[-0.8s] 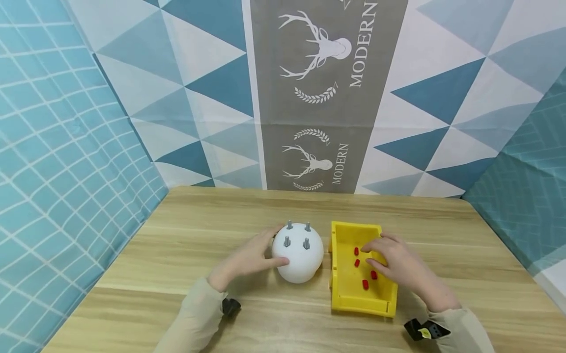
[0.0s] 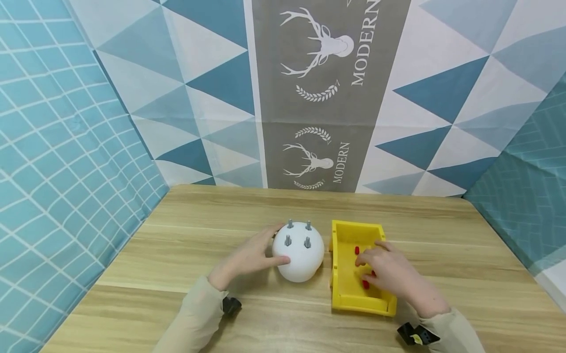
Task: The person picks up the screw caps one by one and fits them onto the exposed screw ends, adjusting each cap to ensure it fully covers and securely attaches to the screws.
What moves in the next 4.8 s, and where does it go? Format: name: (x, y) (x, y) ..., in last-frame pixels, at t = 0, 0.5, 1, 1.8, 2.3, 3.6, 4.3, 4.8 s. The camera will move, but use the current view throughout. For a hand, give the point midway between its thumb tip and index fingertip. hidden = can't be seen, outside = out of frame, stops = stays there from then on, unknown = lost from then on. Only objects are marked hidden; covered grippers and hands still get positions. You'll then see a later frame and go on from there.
red screw cap: (365, 284) (364, 283) (363, 281) (363, 280) (361, 278) (351, 265) (344, 256) (340, 249)
right hand: (357, 275) (358, 281) (362, 285) (360, 282) (356, 281) (347, 271) (337, 265) (333, 256)

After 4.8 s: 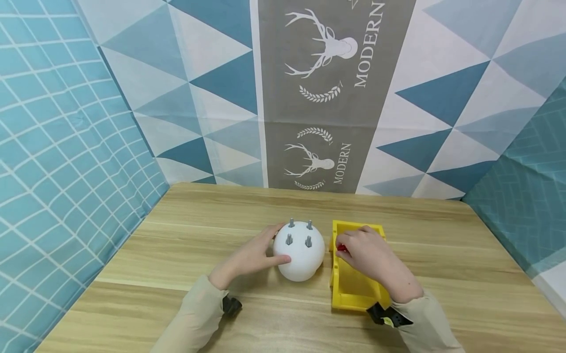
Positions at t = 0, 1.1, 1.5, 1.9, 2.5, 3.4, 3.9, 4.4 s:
red screw cap: (341, 248) (332, 236) (328, 230) (323, 226) (314, 223) (302, 218) (297, 218) (294, 217)
right hand: (334, 256) (326, 241) (323, 236) (315, 232) (306, 229) (295, 222) (290, 221) (286, 220)

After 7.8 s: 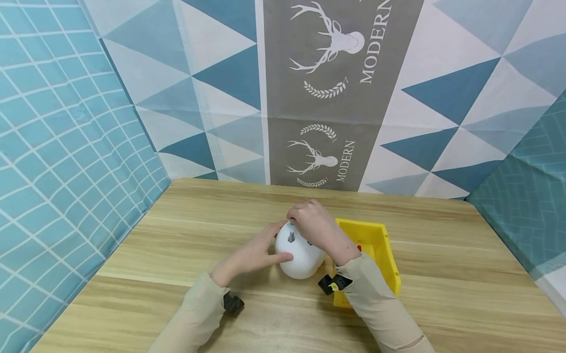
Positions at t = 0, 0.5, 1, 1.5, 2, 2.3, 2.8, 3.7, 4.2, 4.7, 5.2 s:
right hand: (284, 222) (284, 219) (285, 220) (290, 219) (298, 218) (306, 218) (320, 224) (336, 232) (345, 240) (353, 246) (359, 256)

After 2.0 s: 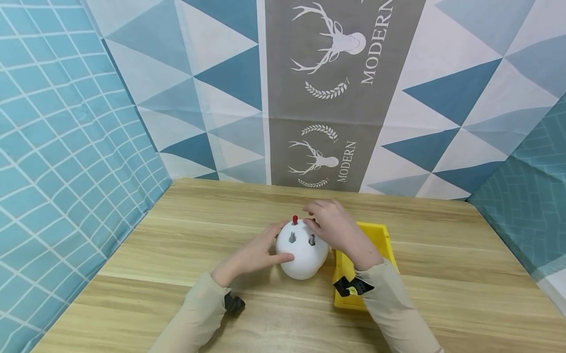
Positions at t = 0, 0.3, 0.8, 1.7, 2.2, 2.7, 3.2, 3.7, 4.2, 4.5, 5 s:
right hand: (299, 218) (307, 218) (321, 224) (337, 233) (346, 241) (354, 246) (361, 256) (363, 262) (364, 268) stops

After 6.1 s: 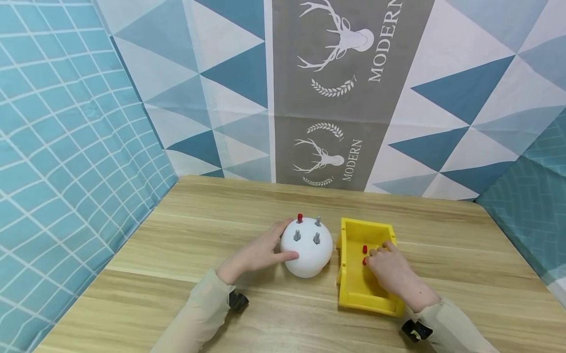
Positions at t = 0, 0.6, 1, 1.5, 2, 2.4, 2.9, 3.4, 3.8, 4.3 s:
red screw cap: hidden hidden (373, 272) (369, 268) (364, 262) (361, 256) (358, 250) (348, 239) (339, 234) (330, 227)
right hand: (374, 270) (372, 272) (368, 275) (363, 273) (360, 269) (357, 264) (352, 257) (346, 242) (336, 237) (327, 231)

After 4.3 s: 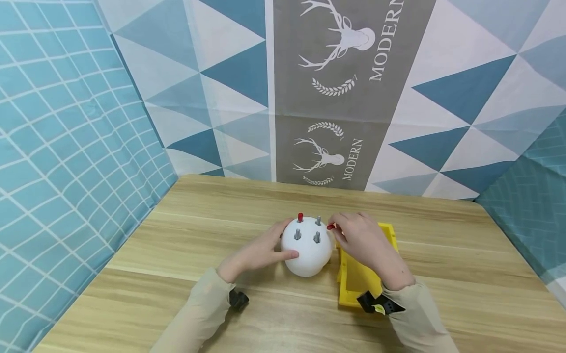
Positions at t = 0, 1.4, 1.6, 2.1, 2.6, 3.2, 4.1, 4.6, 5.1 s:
red screw cap: (331, 227) (322, 213) (322, 213) (319, 213) stops
right hand: (328, 230) (319, 216) (318, 215) (316, 214) (316, 215) (314, 215) (314, 217) stops

